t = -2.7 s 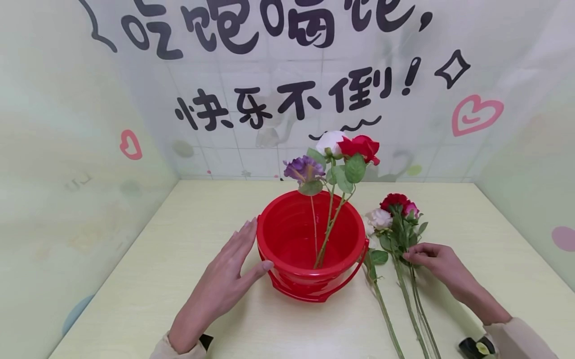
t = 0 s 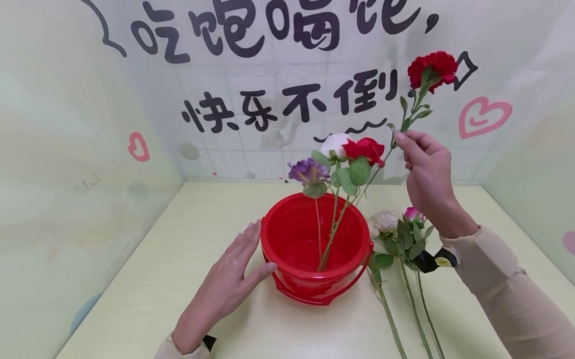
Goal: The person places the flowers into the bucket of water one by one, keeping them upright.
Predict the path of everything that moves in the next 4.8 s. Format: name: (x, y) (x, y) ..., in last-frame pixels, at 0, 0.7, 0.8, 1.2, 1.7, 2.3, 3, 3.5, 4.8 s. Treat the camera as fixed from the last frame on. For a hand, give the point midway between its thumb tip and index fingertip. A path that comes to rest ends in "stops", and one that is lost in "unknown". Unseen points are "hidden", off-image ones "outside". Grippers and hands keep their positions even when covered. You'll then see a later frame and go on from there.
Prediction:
red carnation: (393, 148) (365, 175) (361, 179) (348, 194) (340, 202) (339, 201) (337, 200) stops
right hand: (386, 135) (357, 166) (354, 171) (341, 187) (329, 198) (329, 197) (329, 196) (334, 194) (412, 232)

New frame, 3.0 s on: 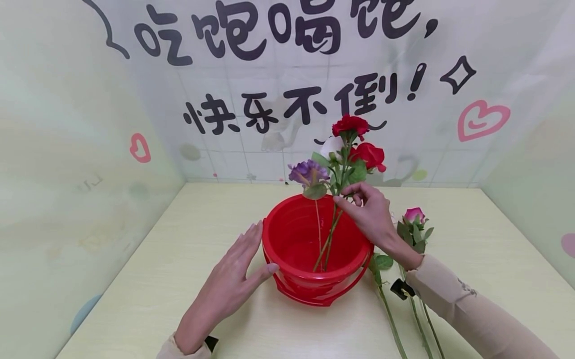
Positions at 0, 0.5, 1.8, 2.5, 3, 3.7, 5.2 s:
bright pink rose: (419, 275) (419, 275) (419, 275) (419, 275) (419, 275) (417, 272) (428, 238)
right hand: (330, 197) (335, 196) (412, 234) (416, 260) (410, 267) (408, 268) (415, 226)

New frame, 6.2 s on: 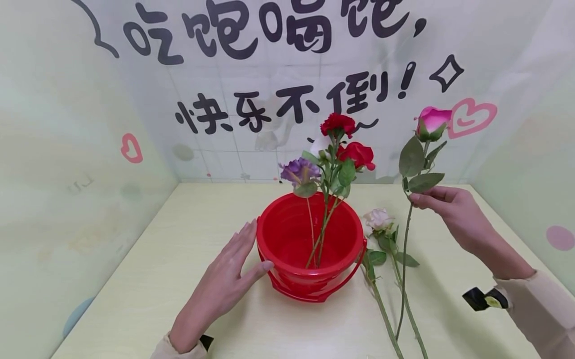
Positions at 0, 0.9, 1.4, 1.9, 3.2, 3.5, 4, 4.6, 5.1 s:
bright pink rose: (410, 210) (410, 166) (406, 135) (405, 111) (350, 171) (346, 177) (342, 184) stops
right hand: (401, 202) (404, 152) (403, 118) (402, 97) (344, 158) (339, 165) (337, 173) stops

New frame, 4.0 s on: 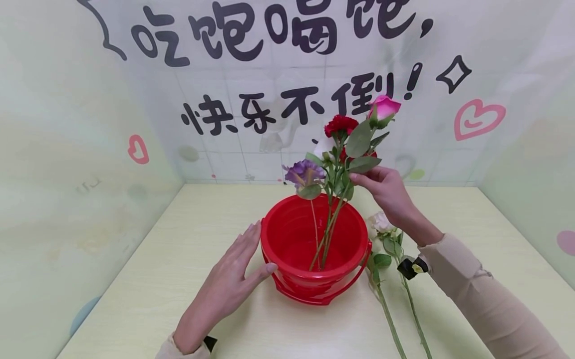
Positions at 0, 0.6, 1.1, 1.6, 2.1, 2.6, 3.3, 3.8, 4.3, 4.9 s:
right hand: (341, 174) (340, 176) (341, 178) (342, 178) (344, 181) (345, 182) (349, 184) (352, 188) (356, 196) (370, 209)

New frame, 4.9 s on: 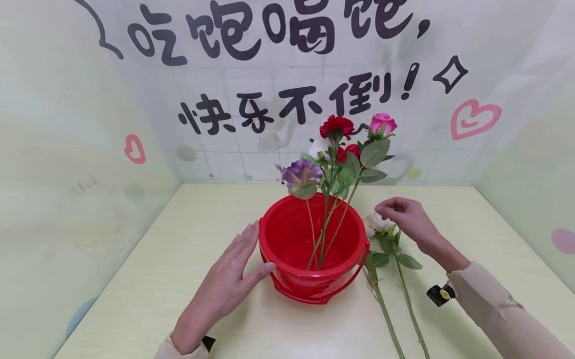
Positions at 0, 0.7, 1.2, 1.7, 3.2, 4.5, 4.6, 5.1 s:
pale pink rose: (400, 269) (400, 269) (400, 269) (399, 267) (400, 265) (414, 232) (415, 227) (434, 211)
right hand: (368, 209) (387, 244) (389, 253) (394, 257) (387, 260) (401, 219) (402, 214) (422, 197)

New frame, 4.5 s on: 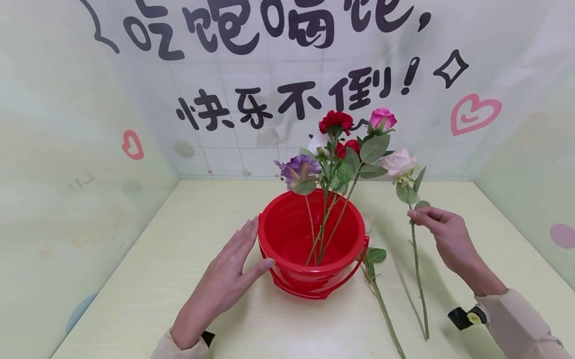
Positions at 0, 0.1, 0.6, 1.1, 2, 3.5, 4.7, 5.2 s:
pale pink rose: (413, 228) (415, 223) (434, 206) (433, 189) (398, 160) (363, 179) (353, 195) (350, 199)
right hand: (400, 215) (402, 211) (422, 193) (424, 171) (394, 141) (359, 165) (348, 189) (347, 193)

